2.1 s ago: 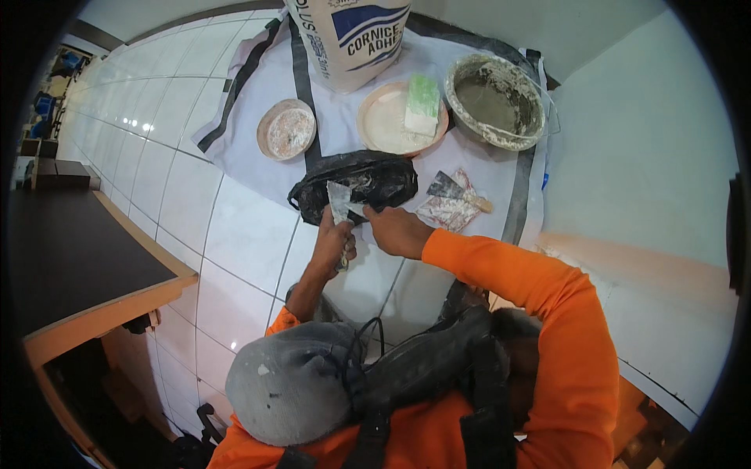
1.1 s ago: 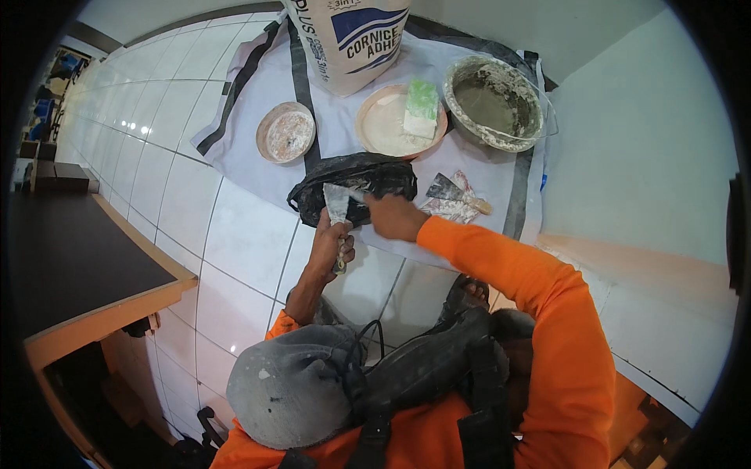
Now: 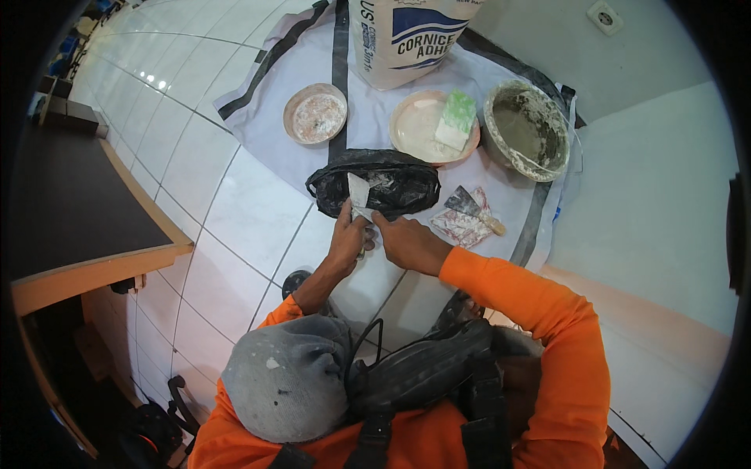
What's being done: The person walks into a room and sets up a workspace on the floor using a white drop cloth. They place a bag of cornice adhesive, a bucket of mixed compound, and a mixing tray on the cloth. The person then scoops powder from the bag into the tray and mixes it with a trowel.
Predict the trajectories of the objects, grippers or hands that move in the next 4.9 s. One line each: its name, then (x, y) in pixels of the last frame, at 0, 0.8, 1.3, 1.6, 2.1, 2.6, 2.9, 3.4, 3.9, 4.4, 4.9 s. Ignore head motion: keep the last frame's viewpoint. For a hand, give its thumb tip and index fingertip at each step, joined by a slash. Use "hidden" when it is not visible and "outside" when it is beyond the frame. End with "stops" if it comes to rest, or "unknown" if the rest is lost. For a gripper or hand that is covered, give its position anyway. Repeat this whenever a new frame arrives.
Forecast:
narrow putty knife with black and yellow handle: (359, 208) (356, 210) (361, 213) (361, 213) (359, 215) (346, 213) (353, 207) (387, 212) (394, 212) (405, 221) (404, 220)
wide putty knife with wooden handle: (374, 217) (373, 210) (380, 207) (381, 206) (380, 208) (441, 179) (453, 168) (431, 192) (427, 207) (426, 222) (424, 221)
left hand: (366, 219)/(362, 199) (365, 220)/(364, 200) (370, 223)/(368, 202) (371, 224)/(369, 205) (366, 225)/(364, 207) (350, 210)/(353, 213) (357, 204)/(363, 214) (394, 212)/(398, 211) (399, 213)/(403, 215) (407, 226)/(415, 223) (411, 229)/(411, 219)
right hand: (394, 243)/(379, 214) (380, 223)/(382, 209) (389, 226)/(390, 215) (387, 224)/(389, 213) (388, 226)/(385, 215) (435, 190)/(435, 190) (460, 175)/(460, 178) (438, 203)/(429, 179) (441, 232)/(422, 200) (439, 237)/(419, 211) (439, 234)/(420, 215)

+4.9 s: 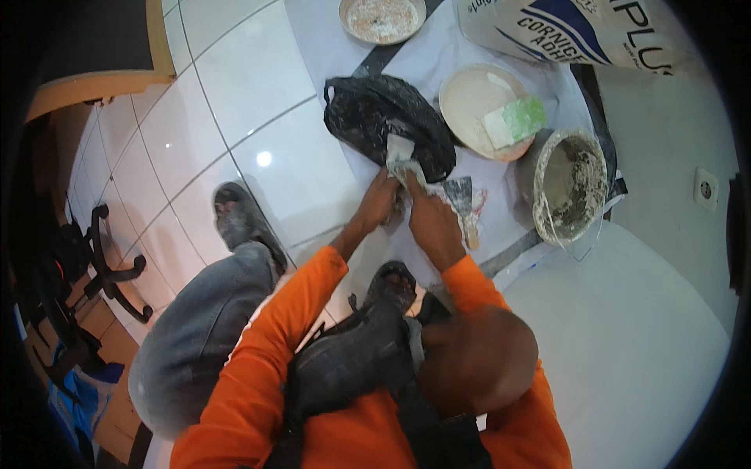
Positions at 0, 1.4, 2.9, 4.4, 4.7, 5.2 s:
narrow putty knife with black and yellow handle: (397, 168) (389, 164) (385, 159) (387, 153) (383, 154) (393, 170)
wide putty knife with wooden handle: (415, 185) (404, 172) (402, 171) (406, 165) (400, 165) (429, 152)
left hand: (398, 182)/(404, 171) (395, 177)/(397, 162) (391, 177)/(393, 163) (399, 185)/(389, 165) (392, 179)/(388, 163) (399, 183)/(402, 177)
right hand: (421, 207)/(416, 177) (404, 187)/(412, 159) (397, 189)/(405, 165) (395, 176)/(413, 152) (390, 180)/(401, 165) (429, 157)/(416, 158)

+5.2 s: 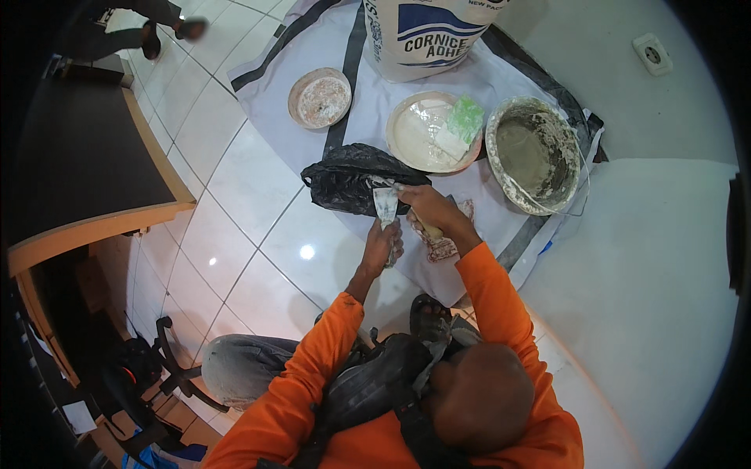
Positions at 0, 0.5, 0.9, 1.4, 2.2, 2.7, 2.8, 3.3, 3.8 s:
narrow putty knife with black and yellow handle: (386, 218) (391, 219) (382, 217) (377, 212) (375, 217) (376, 219) (370, 219) (373, 216) (371, 223)
wide putty knife with wooden handle: (400, 191) (407, 213) (395, 218) (391, 220) (390, 210) (388, 210) (381, 220) stops
left hand: (395, 227)/(397, 221) (401, 228)/(403, 215) (392, 225)/(389, 207) (387, 223)/(381, 207) (386, 228)/(385, 212) (387, 225)/(384, 212) (380, 225)/(378, 212) stops
right hand: (399, 196)/(394, 201) (405, 226)/(407, 210) (393, 230)/(397, 215) (386, 236)/(390, 219) (386, 224)/(387, 210) (386, 219)/(385, 208) (381, 227)/(380, 217) (386, 227)/(388, 213) (384, 227)/(384, 218)

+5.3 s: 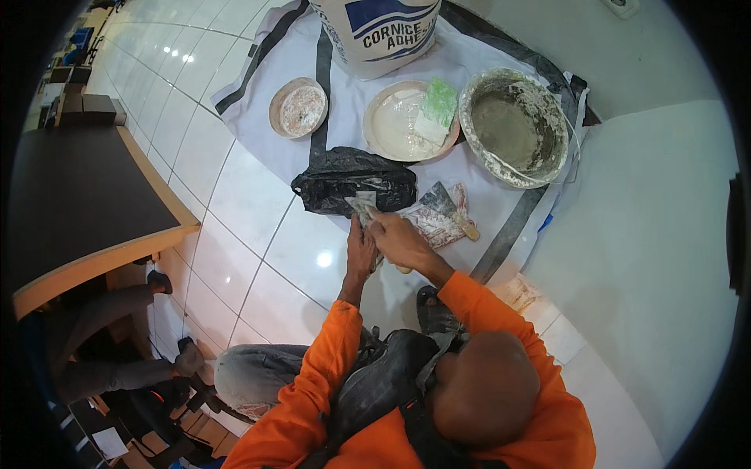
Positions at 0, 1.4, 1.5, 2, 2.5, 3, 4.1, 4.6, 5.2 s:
wide putty knife with wooden handle: (372, 218) (375, 231) (373, 227) (374, 226) (382, 212) (391, 210) (384, 209) (381, 217) (382, 215)
right hand: (373, 221)/(371, 206) (377, 231)/(373, 218) (376, 232)/(373, 220) (378, 234)/(379, 219) (382, 224)/(381, 207) (390, 222)/(389, 207) (385, 218)/(381, 203) stops

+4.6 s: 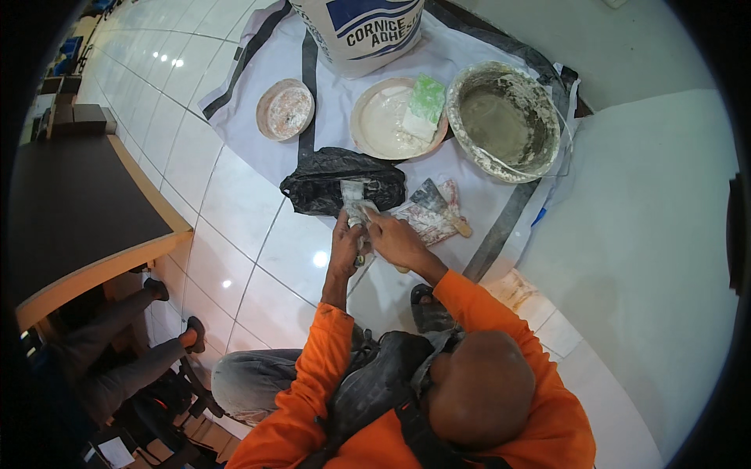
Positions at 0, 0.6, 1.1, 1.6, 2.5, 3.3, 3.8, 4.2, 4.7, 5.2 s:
wide putty knife with wooden handle: (368, 218) (370, 216) (369, 215) (364, 219) (368, 224) (369, 216) (366, 220) (372, 211) (382, 203) (373, 219)

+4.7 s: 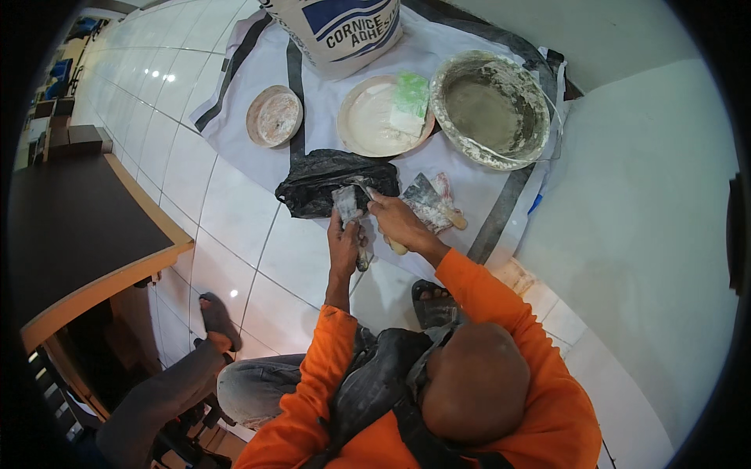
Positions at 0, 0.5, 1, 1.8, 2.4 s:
wide putty knife with wooden handle: (374, 202) (367, 218) (368, 216) (367, 221) (361, 231)
right hand: (368, 213)/(364, 197) (366, 227)/(364, 206) (368, 228)/(365, 208) (365, 229)/(361, 210) (361, 231)/(360, 217)

